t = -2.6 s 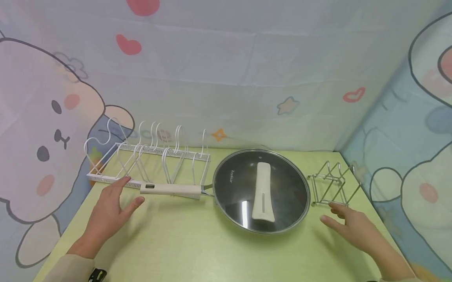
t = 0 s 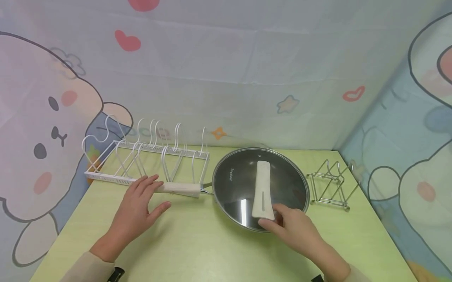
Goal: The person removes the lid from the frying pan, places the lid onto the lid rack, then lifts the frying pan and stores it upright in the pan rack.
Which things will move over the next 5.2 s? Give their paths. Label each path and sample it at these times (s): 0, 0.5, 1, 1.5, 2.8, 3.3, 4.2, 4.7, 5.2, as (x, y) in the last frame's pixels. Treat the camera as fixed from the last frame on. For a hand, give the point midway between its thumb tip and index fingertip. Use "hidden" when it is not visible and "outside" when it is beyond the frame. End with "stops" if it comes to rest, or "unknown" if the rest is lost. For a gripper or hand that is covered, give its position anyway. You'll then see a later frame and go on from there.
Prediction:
left hand: (168, 190) (173, 193) (176, 193) (178, 193) (189, 190) (194, 189) (187, 188) stops
right hand: (260, 215) (258, 196) (258, 194) (260, 192) (256, 179) (256, 177) (259, 179) stops

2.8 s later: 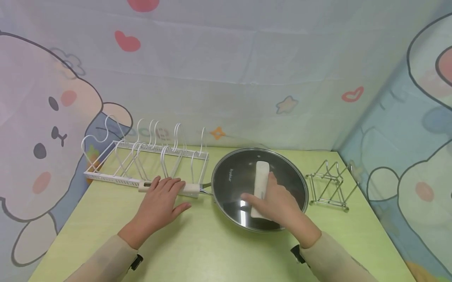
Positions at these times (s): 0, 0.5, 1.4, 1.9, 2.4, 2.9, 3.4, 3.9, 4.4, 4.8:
right hand: (255, 180) (255, 177) (259, 179) (260, 179) (260, 179) (260, 179) (262, 179) (264, 178) (266, 175) (265, 173)

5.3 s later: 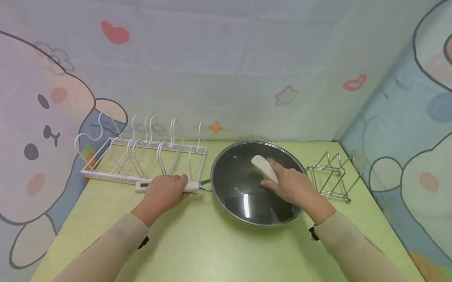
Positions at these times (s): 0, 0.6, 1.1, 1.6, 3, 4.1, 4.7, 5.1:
glass pan lid with cream handle: (260, 183) (260, 183) (260, 183) (260, 182) (254, 167) (265, 161) (269, 158) (271, 157)
left hand: (186, 187) (187, 187) (187, 188) (187, 187) (189, 186) (191, 186) (193, 188) (196, 186)
right hand: (262, 168) (265, 173) (264, 173) (264, 172) (261, 167) (266, 166) (269, 161) (270, 160)

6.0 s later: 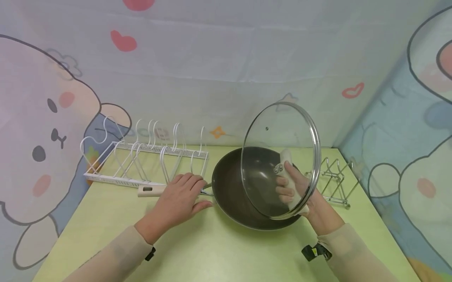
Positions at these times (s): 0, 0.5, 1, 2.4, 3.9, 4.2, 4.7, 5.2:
glass pan lid with cream handle: (281, 161) (286, 160) (291, 160) (311, 157) (347, 154) (356, 151) (379, 145) (403, 135)
left hand: (208, 191) (219, 193) (223, 195) (233, 200) (251, 204) (257, 204) (278, 198) (299, 182)
right hand: (279, 164) (283, 163) (286, 162) (303, 161) (335, 159) (344, 157) (364, 153) (386, 145)

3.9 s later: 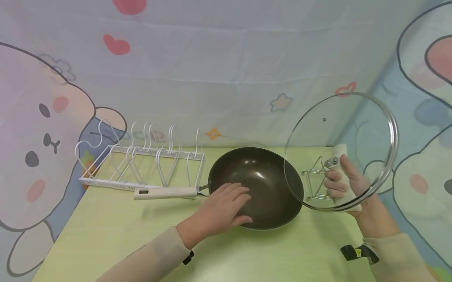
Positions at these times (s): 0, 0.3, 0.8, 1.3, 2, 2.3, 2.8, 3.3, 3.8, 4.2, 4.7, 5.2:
glass pan lid with cream handle: (340, 152) (350, 149) (372, 143) (396, 132) (398, 128) (390, 128) (371, 134) (357, 141) (343, 149) (345, 150) (341, 147) (344, 152)
left hand: (247, 204) (254, 204) (275, 198) (294, 181) (316, 173) (321, 178) (322, 185) (321, 185) stops
right hand: (329, 158) (338, 155) (357, 151) (378, 142) (385, 139) (378, 139) (363, 143) (351, 149) (338, 155) (340, 156) (336, 153) (337, 160)

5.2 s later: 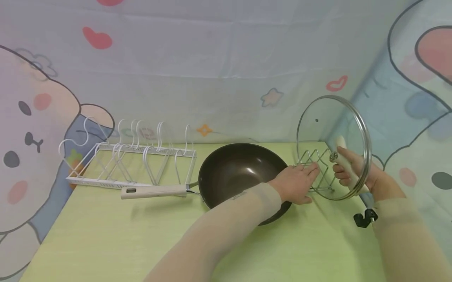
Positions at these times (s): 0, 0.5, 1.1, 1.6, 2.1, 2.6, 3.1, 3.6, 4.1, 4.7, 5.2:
left hand: (309, 182) (309, 182) (308, 182) (306, 181) (282, 182) (217, 178) (195, 178) (188, 178) (188, 181) (190, 184) (190, 186)
right hand: (327, 155) (327, 154) (326, 151) (327, 149) (365, 126) (362, 110) (319, 137) (298, 158) (295, 166) (290, 173) (288, 175)

